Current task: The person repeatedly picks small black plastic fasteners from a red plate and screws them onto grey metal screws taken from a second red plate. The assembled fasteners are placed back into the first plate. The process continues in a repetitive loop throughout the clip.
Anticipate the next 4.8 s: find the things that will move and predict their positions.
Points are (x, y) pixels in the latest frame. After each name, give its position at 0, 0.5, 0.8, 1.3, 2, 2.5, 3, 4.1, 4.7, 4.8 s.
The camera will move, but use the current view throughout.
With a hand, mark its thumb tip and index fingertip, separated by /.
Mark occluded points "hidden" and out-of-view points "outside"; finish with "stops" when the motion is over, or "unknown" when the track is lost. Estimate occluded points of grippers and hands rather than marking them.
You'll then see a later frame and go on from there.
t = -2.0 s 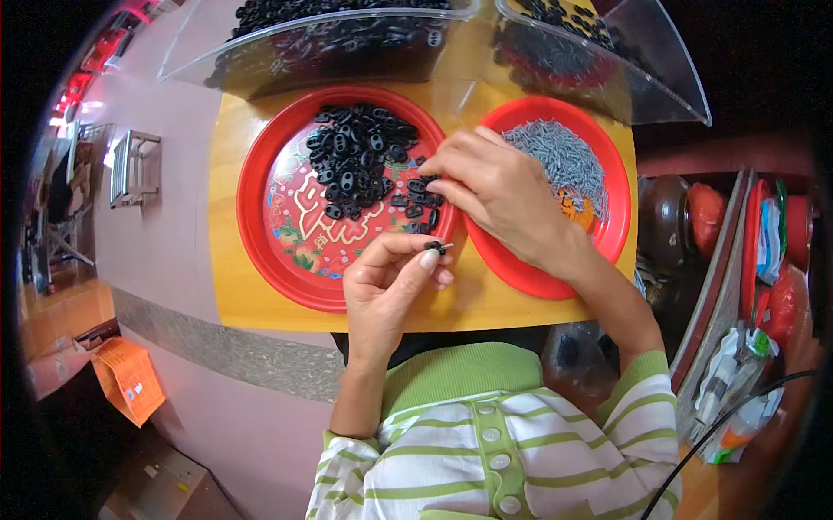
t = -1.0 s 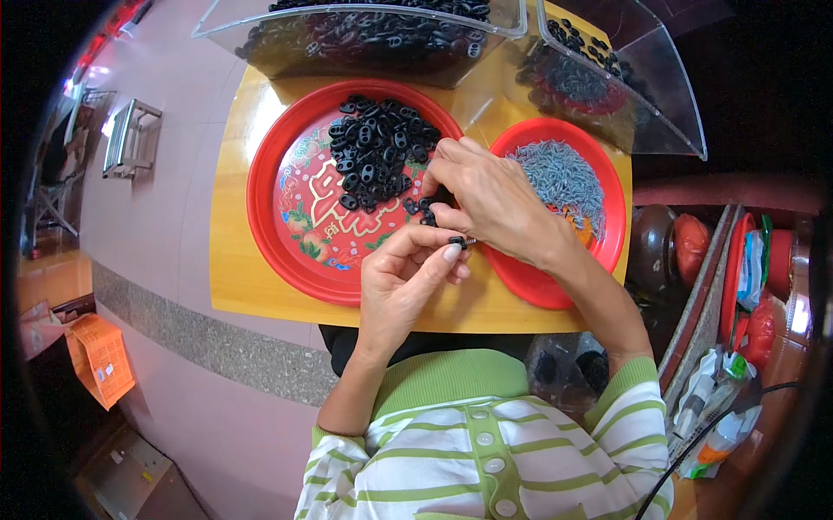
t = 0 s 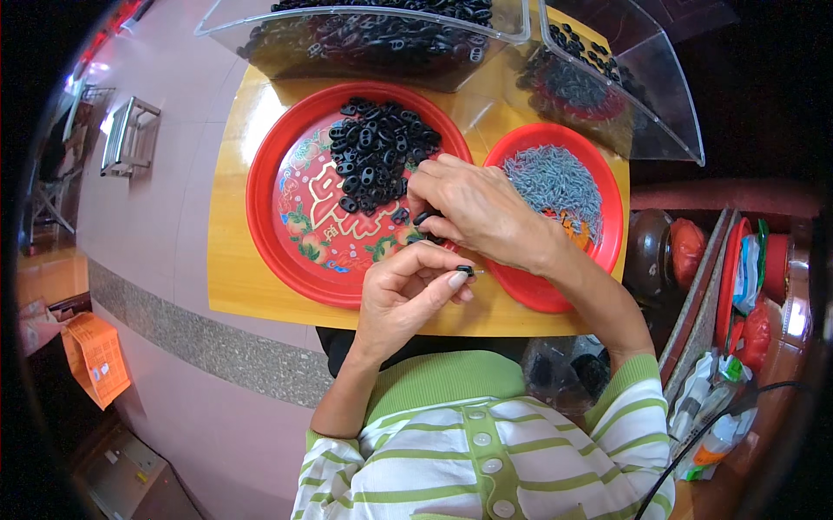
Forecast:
small black plastic clip with pin: (465, 270) (453, 236) (463, 214) (469, 215) (470, 214) (477, 218) (484, 221) (510, 273) hidden hidden
black oval plastic fastener: (423, 217) (466, 185) (493, 199) (495, 204) (485, 208) (480, 216) (486, 219) (511, 272) hidden hidden
left hand: (456, 275)/(465, 264) (446, 243)/(450, 235) (455, 219)/(459, 215) (463, 220)/(467, 215) (465, 219)/(469, 212) (465, 219)/(475, 221) (456, 219)/(471, 217) (501, 280)/(501, 262) (425, 197)/(427, 183) (429, 192)/(434, 176)
right hand: (432, 219)/(428, 200) (479, 189)/(465, 177) (510, 205)/(494, 187) (513, 212)/(496, 192) (503, 218)/(489, 202) (495, 227)/(491, 207) (489, 242)/(505, 208) (508, 288)/(514, 264) (661, 111)/(665, 97) (661, 113)/(663, 98)

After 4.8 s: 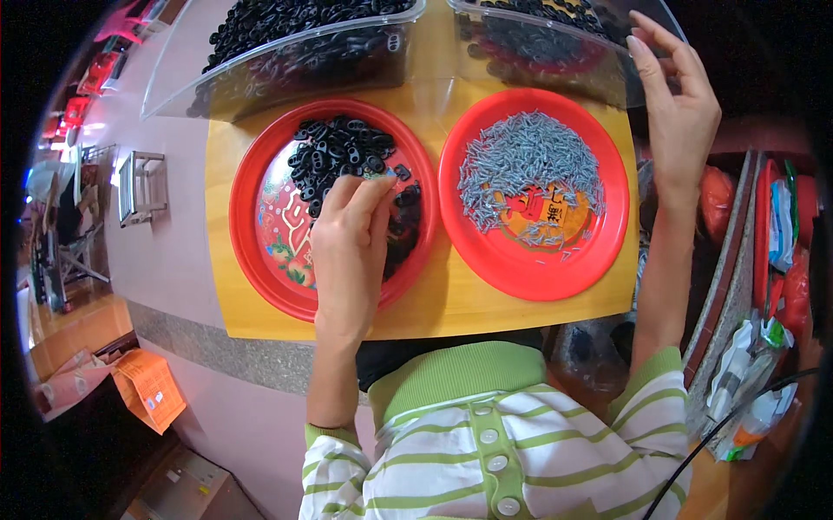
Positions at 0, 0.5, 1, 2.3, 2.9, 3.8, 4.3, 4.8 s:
small black plastic clip: hidden hidden (393, 204) (476, 250) (468, 250) (447, 265) (434, 279) (439, 279)
grey metal pin: hidden hidden hidden (488, 244) (477, 250) (458, 267) (451, 269) (444, 271)
left hand: (387, 199)/(389, 181) (393, 178)/(395, 169) (394, 215)/(383, 207) (463, 252)/(475, 244) (464, 255)/(471, 243) (440, 274)/(446, 262) (428, 286)/(433, 274) (430, 284)/(436, 274)
right hand: (633, 44)/(632, 25) (521, 229)/(525, 224) (521, 227)/(527, 218) (505, 247)/(496, 236) (494, 251)/(486, 245) (472, 269)/(466, 258) (418, 210)/(415, 197) (419, 204)/(417, 191)

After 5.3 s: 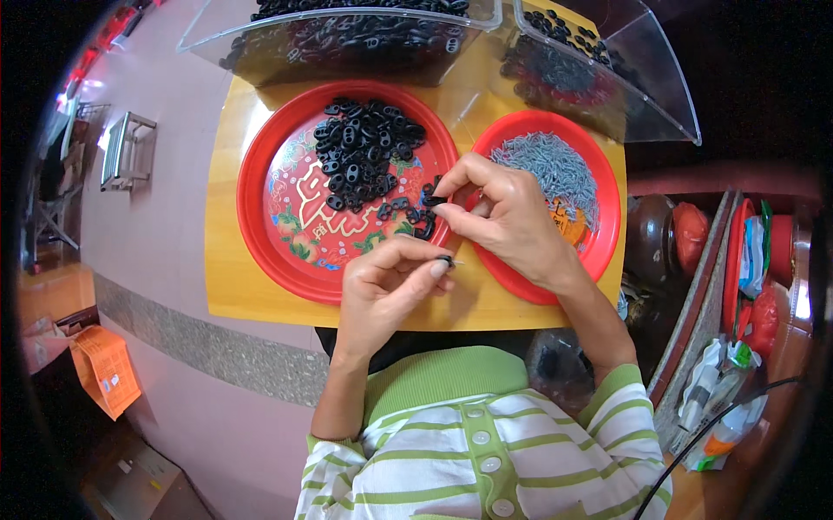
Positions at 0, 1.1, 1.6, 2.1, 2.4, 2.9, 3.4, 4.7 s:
small black plastic clip: (444, 260) (473, 230) (472, 228) (470, 227) (475, 224) (480, 220) (483, 223) (500, 218)
black oval plastic fastener: (436, 200) (503, 227) (498, 229) (493, 225) (490, 223) (488, 218) (488, 221) (502, 216)
left hand: (438, 266)/(443, 255) (468, 231)/(470, 228) (467, 232)/(469, 227) (466, 231)/(468, 226) (469, 229)/(472, 224) (473, 226)/(478, 218) (471, 230)/(475, 217) (470, 216)/(478, 197)
right hand: (448, 210)/(449, 194) (518, 234)/(504, 212) (516, 234)/(505, 218) (510, 230)/(499, 214) (507, 230)/(498, 213) (506, 226)/(499, 213) (505, 229)/(497, 214) (504, 239)/(519, 207)

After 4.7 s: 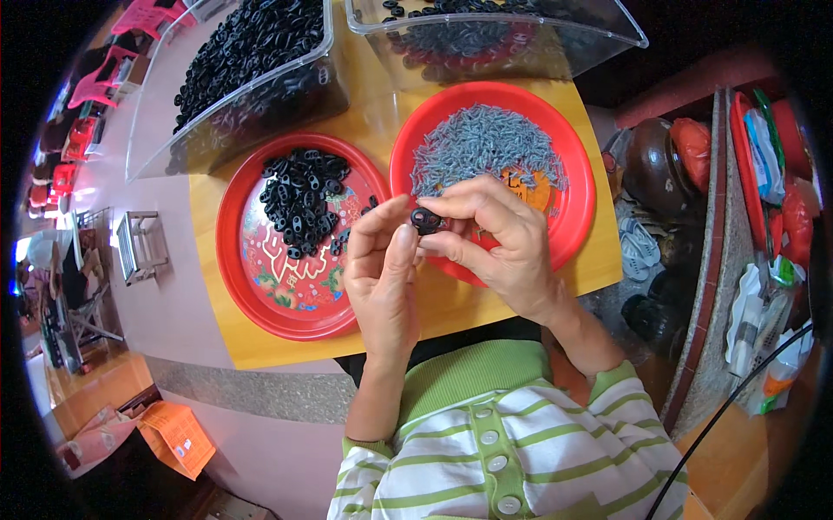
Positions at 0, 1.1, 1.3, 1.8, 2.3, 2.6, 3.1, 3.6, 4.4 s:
black oval plastic fastener: (426, 220) (479, 105) outside hidden hidden hidden hidden hidden hidden
small black plastic clip: hidden hidden hidden hidden hidden hidden hidden (389, 260) (461, 223)
left hand: (396, 231)/(400, 208) (381, 233)/(367, 208) (350, 265)/(340, 234) (370, 256)/(359, 220) (365, 230)/(358, 203) (349, 213)/(354, 191) (349, 212)/(346, 203) (393, 271)/(382, 253) (466, 232)/(467, 216)
right hand: (435, 242)/(432, 206) (494, 121)/(491, 89) (557, 5)/outside (515, 84)/(510, 47) (508, 173)/(496, 153) (501, 189)/(491, 175) (464, 235)/(461, 229) (468, 226)/(472, 218) (492, 213)/(482, 192)

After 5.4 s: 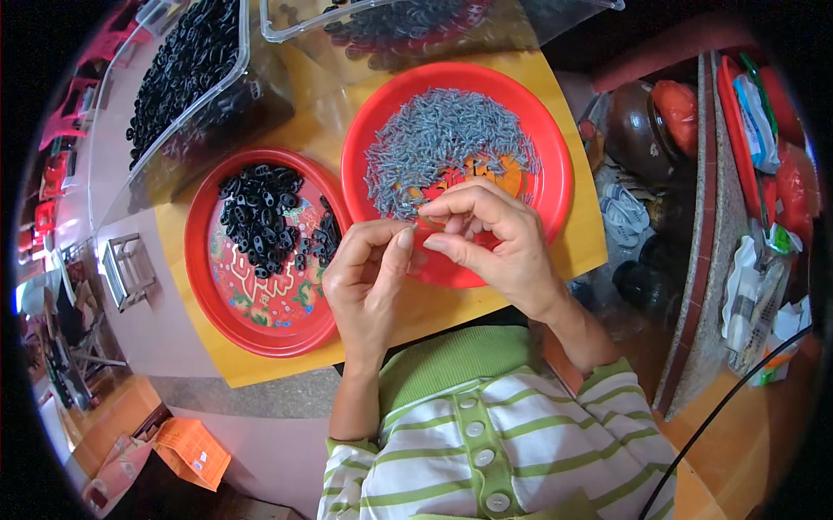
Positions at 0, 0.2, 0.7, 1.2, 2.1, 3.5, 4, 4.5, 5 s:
small black plastic clip: hidden hidden (395, 252) (383, 254) (381, 248) (313, 286) (313, 286) (352, 262) (378, 242)
grey metal pin: (413, 226) (423, 237) (406, 247) (392, 253) hidden hidden hidden (365, 259) (391, 236)
black oval plastic fastener: hidden hidden hidden hidden hidden (334, 230) (334, 236) (392, 221) (414, 212)
left hand: (407, 238)/(410, 235) (412, 244)/(417, 240) (385, 258)/(393, 240) (374, 261)/(383, 246) (377, 256)/(382, 237) (311, 297)/(309, 276) (310, 296)/(311, 277) (341, 273)/(349, 257) (368, 245)/(376, 233)
right hand: (440, 238)/(435, 215) (442, 239)/(438, 225) (426, 246)/(425, 236) (409, 255)/(410, 245) (404, 248)/(403, 240) (348, 237)/(340, 214) (346, 230)/(338, 217) (409, 224)/(393, 205) (430, 217)/(417, 195)

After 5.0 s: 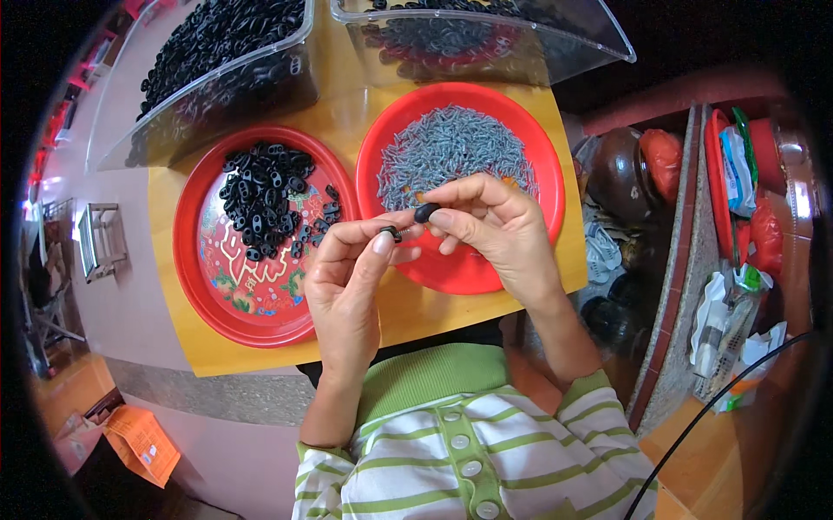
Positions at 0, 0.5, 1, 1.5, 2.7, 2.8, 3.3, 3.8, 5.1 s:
small black plastic clip: (391, 234) (408, 239) (416, 236) (418, 227) (420, 226) (420, 223) (423, 221) (425, 225) (428, 232)
black oval plastic fastener: (427, 212) (428, 210) (442, 208) (440, 213) (434, 211) (435, 211) (432, 213) (427, 222) (430, 230)
left hand: (381, 235)/(389, 225) (402, 245)/(406, 227) (408, 243)/(410, 230) (411, 233)/(409, 222) (417, 233)/(413, 224) (417, 233)/(414, 223) (418, 233)/(418, 222) (414, 231)/(420, 233) (423, 242)/(418, 221)
right hand: (442, 218)/(431, 196) (443, 221)/(427, 198) (454, 214)/(442, 190) (457, 216)/(446, 201) (454, 218)/(443, 200) (452, 219)/(444, 200) (452, 220)/(443, 206) (441, 238)/(438, 216) (436, 247)/(435, 224)

